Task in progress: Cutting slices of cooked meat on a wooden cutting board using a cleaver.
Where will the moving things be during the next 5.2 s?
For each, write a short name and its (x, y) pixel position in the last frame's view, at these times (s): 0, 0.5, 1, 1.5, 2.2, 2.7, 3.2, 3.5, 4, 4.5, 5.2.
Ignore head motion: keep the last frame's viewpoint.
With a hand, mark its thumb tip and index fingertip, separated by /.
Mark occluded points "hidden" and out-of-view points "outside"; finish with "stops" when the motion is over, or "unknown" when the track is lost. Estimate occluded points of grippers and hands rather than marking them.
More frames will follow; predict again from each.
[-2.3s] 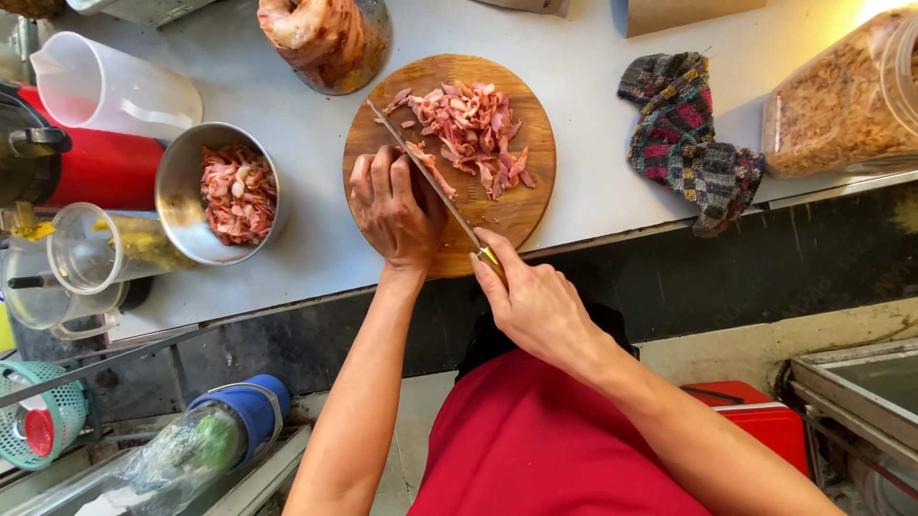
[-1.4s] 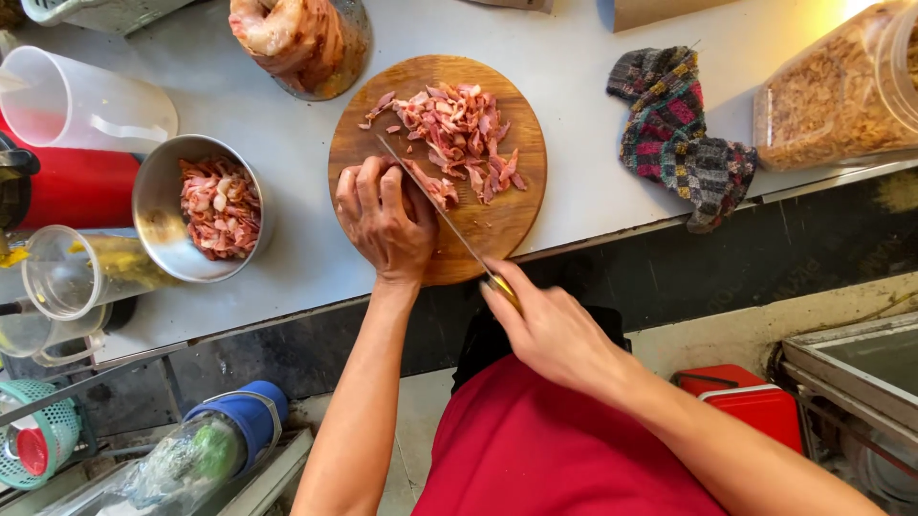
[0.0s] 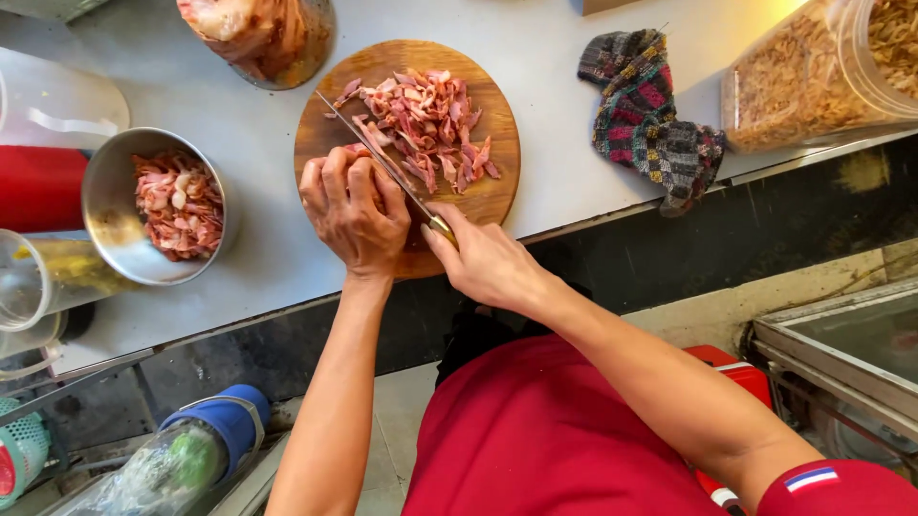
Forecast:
cleaver with wooden handle: (397, 179) (430, 210) (486, 182) (494, 165) (619, 120) (524, 77) (495, 141) (457, 176) (194, 213) (494, 114) (552, 297)
chunk of cooked meat: (370, 179) (367, 171) (382, 189) (331, 157) stops
pile of meat slices: (426, 123) (426, 123) (426, 123) (461, 123) (500, 132) (460, 129) (425, 118) (414, 118) (217, 127) (251, 188) hidden
left hand: (378, 168)/(369, 161) (375, 161)/(364, 154) (401, 179)/(379, 157) (502, 211)/(488, 160) (440, 85)/(393, 101) (421, 98)/(406, 95) (460, 102)/(402, 83) (430, 98)/(417, 85) (216, 102)/(198, 86) (129, 124)/(164, 112) outside
right hand: (433, 234)/(435, 206) (467, 268)/(463, 235) (514, 247)/(517, 206) (535, 250)/(533, 168) (618, 204)/(616, 170) (547, 153)/(538, 130) (532, 193)/(513, 182) (501, 215)/(486, 199) (339, 218)/(318, 206) (549, 171)/(571, 136) unknown

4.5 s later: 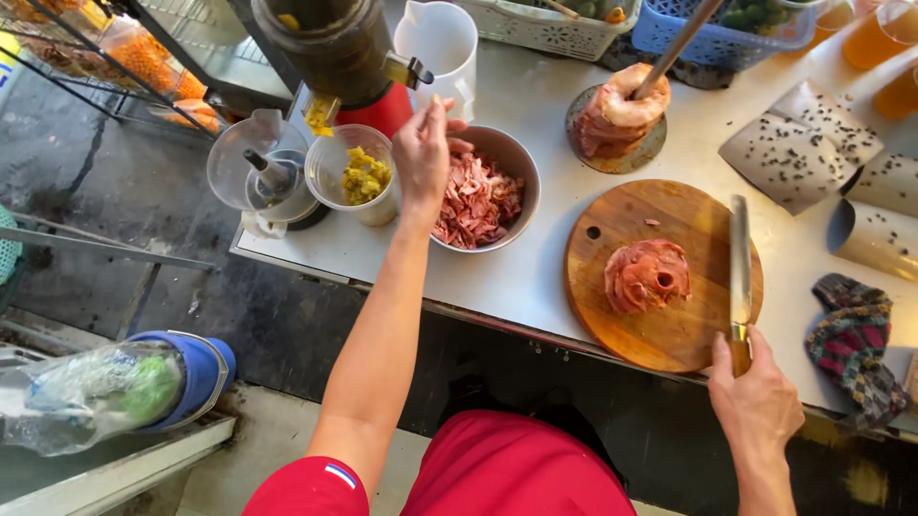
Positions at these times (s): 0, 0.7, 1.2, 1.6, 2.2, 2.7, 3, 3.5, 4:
cleaver with wooden handle: (740, 290) (721, 493) hidden hidden hidden hidden hidden hidden hidden
left hand: (434, 100)/(454, 101) (214, 216)/(275, 200) outside outside outside outside outside outside outside

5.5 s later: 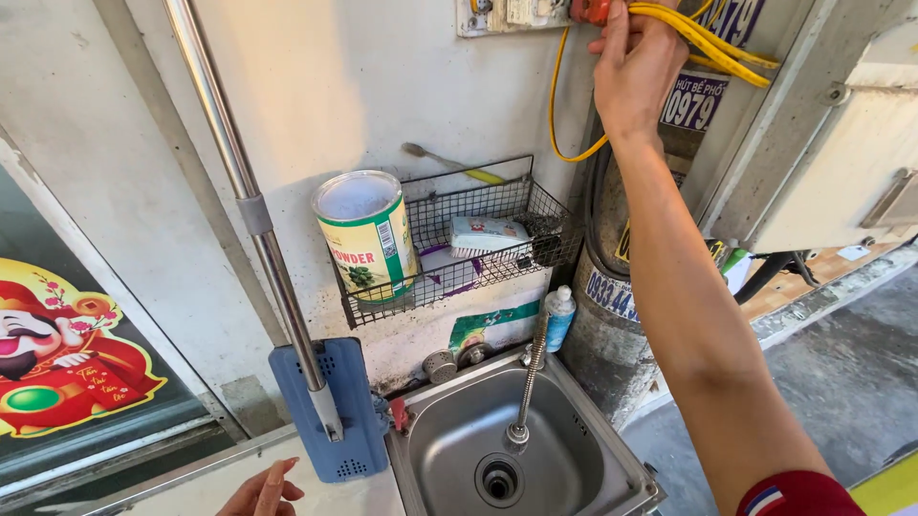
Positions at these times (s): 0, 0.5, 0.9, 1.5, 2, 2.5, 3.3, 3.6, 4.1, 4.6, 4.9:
orange plug with yellow cable: (591, 10) (611, 25) (546, 77) hidden hidden hidden hidden hidden hidden hidden hidden
right hand: (615, 2)/(617, 13) (622, 0)/(633, 17) (520, 66)/(522, 81) unknown

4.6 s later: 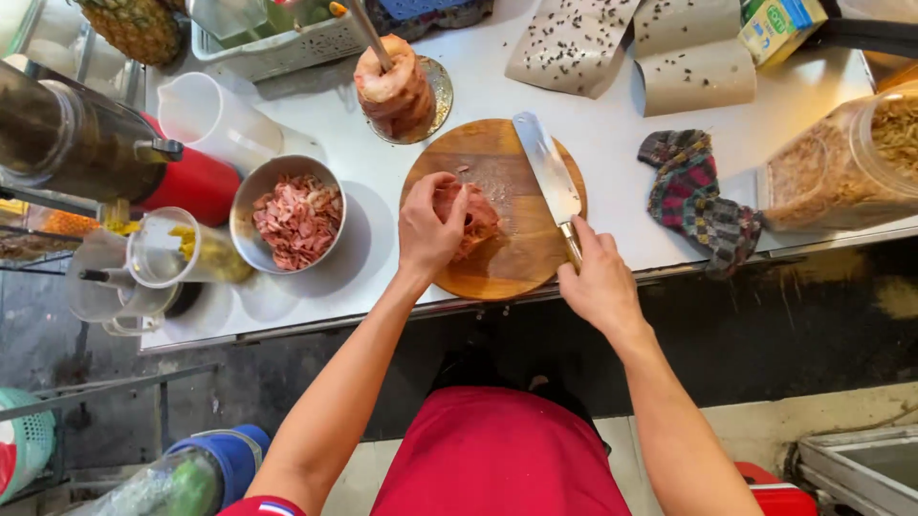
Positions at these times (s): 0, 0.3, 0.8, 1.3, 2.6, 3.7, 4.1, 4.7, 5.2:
cleaver with wooden handle: (556, 191) (498, 198) (472, 212) (491, 236) (475, 216) (479, 225) (480, 218) (463, 198) (490, 238)
chunk of cooked meat: (468, 218) (453, 215) (445, 197) (447, 197) (429, 187) stops
left hand: (470, 193)/(456, 176) (452, 190)/(441, 182) (454, 174)/(442, 158) (452, 174)/(442, 162) (438, 166)/(432, 160) (444, 163)/(427, 160) (440, 162)/(430, 159) stops
right hand: (568, 263)/(579, 214) (519, 273)/(530, 225) (505, 274)/(512, 248) (519, 286)/(521, 258) (511, 271)/(510, 247) (511, 282)/(513, 252) (515, 278)/(513, 251) (502, 256)/(502, 232) (517, 281)/(515, 256)

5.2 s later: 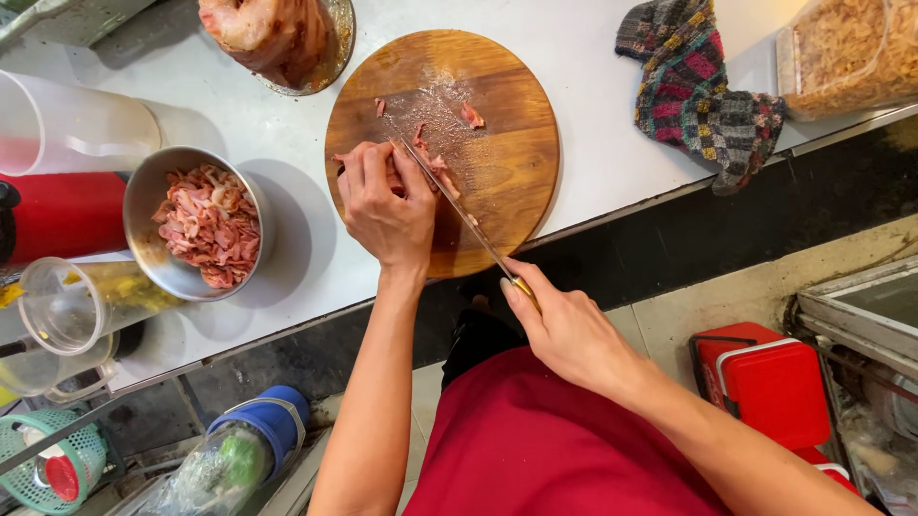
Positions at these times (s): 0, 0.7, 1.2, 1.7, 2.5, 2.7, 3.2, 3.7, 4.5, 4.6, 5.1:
cleaver with wooden handle: (472, 226) (492, 195) (450, 209) (423, 171) (415, 154) (455, 196) (453, 195) (461, 190) (405, 147) (423, 173) (460, 213)
small pile of meat slices: (438, 169) (466, 131) (470, 106) stops
left hand: (398, 152)/(389, 150) (387, 149)/(380, 149) (399, 140)/(375, 135) (392, 140)/(378, 139) (389, 137)/(382, 135) stops
right hand: (501, 279)/(500, 247) (511, 242)/(511, 221) (491, 278)/(491, 239) (475, 244)/(475, 214) (471, 230)/(473, 203) (485, 249)/(484, 218) (490, 252)/(490, 223) (505, 253)/(503, 228) (462, 232)/(464, 199) (470, 247)/(469, 212) (495, 271)/(492, 238)

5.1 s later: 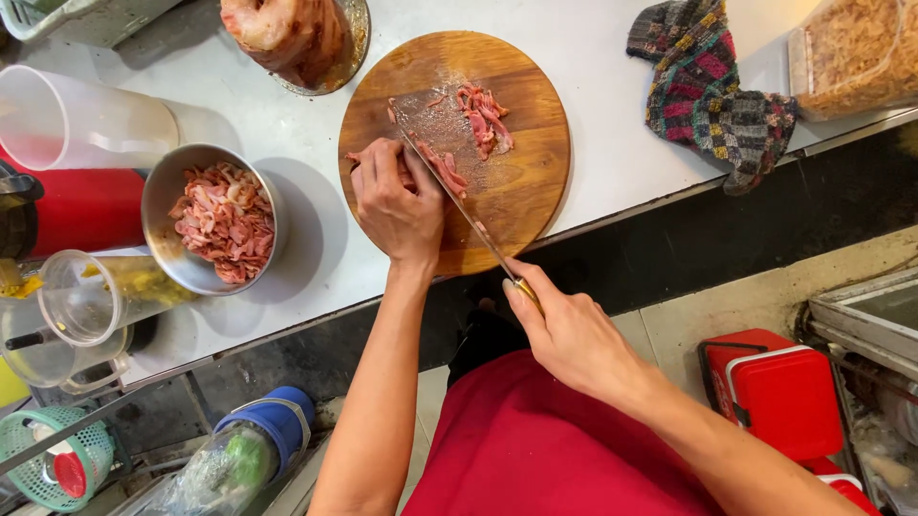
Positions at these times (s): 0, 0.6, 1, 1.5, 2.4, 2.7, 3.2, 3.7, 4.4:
cleaver with wooden handle: (472, 224) (432, 170) (433, 167) (460, 208) (492, 186) (467, 183) (426, 182) (423, 175) (427, 174)
right hand: (507, 281)/(503, 249) (472, 229)/(472, 206) (478, 236)/(478, 211) (494, 267)/(495, 239) (527, 251)/(525, 232) (504, 246)/(505, 222) (479, 255)/(478, 223) (471, 247)/(469, 219) (478, 245)/(475, 218)

